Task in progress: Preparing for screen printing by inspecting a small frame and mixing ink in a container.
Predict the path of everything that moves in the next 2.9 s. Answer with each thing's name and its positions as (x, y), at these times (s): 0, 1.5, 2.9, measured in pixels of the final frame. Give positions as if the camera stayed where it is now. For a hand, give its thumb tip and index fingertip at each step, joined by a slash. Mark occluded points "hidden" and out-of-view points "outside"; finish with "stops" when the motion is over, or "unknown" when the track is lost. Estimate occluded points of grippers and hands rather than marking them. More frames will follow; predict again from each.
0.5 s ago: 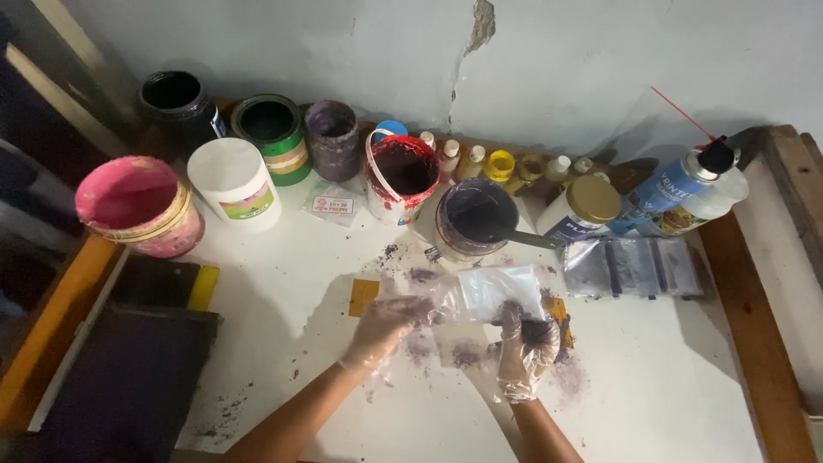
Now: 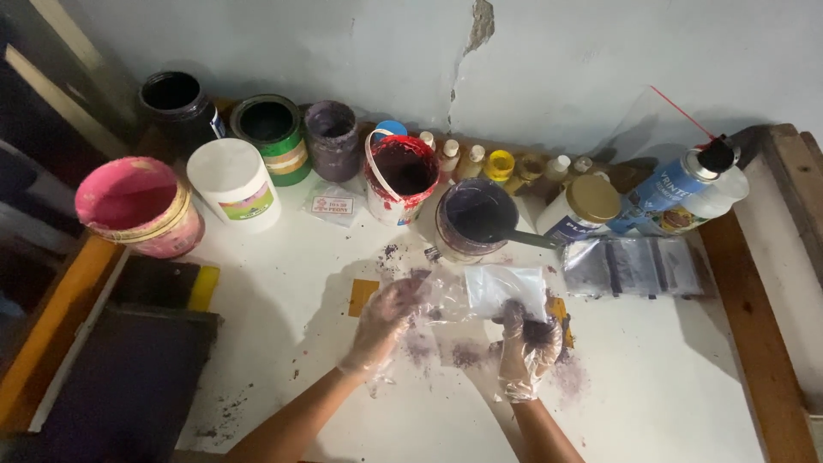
stack of small whitish plastic bags: (504, 292) (347, 222) (300, 213)
single clear plastic bag: (442, 296) (297, 254) (370, 246)
left hand: (425, 299)/(430, 282) (324, 226)/(307, 203) (330, 228)/(334, 226)
right hand: (514, 301)/(506, 314) (361, 236)/(371, 209) (412, 255)/(418, 259)

